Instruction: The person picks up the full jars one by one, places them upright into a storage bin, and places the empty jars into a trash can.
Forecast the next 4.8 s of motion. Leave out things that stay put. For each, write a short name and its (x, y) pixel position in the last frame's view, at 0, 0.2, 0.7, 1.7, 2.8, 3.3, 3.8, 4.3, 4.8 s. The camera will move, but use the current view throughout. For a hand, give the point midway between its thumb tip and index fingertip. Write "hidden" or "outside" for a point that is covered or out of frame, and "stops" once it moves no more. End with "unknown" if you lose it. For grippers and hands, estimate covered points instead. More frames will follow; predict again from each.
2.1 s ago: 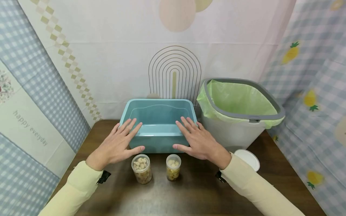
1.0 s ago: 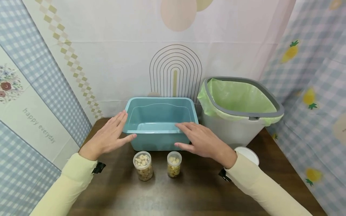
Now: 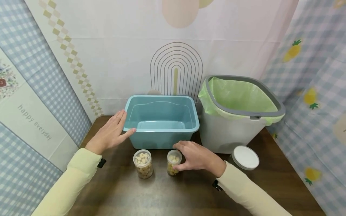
small clear jar of yellow snacks: (174, 163) (173, 163) (173, 163) (175, 153) (173, 121) (172, 112) (174, 114) (177, 118) (178, 119)
right hand: (175, 158) (174, 159) (174, 160) (176, 150) (174, 115) (173, 106) (176, 108) (179, 113) (179, 116)

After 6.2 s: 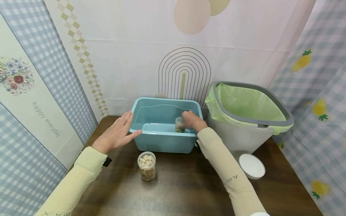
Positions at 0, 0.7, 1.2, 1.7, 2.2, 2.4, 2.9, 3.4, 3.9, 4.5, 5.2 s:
right hand: (182, 125) (181, 116) (178, 115) (172, 124) (164, 138) (161, 144) (154, 154) (150, 160) (147, 162) (149, 164) (152, 163)

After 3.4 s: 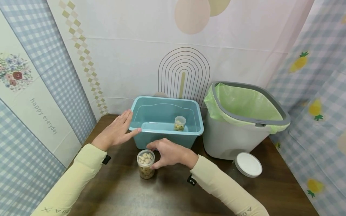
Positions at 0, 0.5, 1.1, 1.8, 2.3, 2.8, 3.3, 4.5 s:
medium clear jar of pale nuts: (146, 164) (146, 164) (147, 166) (152, 164) (153, 155) (153, 141) (153, 128) (159, 106)
right hand: (149, 158) (146, 160) (148, 162) (152, 160) (154, 151) (155, 136) (155, 122) (160, 100)

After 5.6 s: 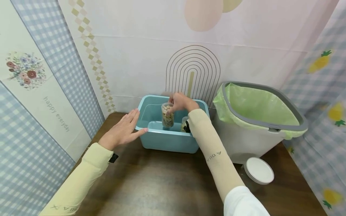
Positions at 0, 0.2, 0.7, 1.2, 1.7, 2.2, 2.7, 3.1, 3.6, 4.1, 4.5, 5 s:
medium clear jar of pale nuts: (168, 115) (168, 119) (170, 122) stops
right hand: (170, 110) (170, 113) (172, 118) (173, 117) (167, 106) (171, 97) (196, 94) (228, 105) (277, 114) (294, 122) (291, 125) unknown

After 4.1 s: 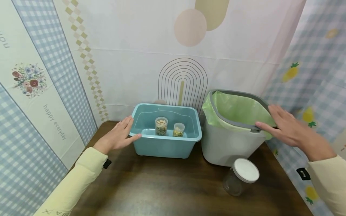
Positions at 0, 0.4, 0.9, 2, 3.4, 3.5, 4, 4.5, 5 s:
large empty clear jar with white lid: (241, 177) (241, 177) (241, 177) (241, 177) (241, 177) (239, 174) (237, 174) (229, 172) (219, 169)

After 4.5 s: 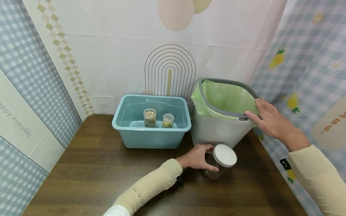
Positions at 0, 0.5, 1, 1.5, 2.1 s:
large empty clear jar with white lid: (220, 162) (210, 160) (200, 153) (198, 141) (203, 111)
left hand: (219, 160) (209, 157) (198, 150) (195, 137) (197, 108)

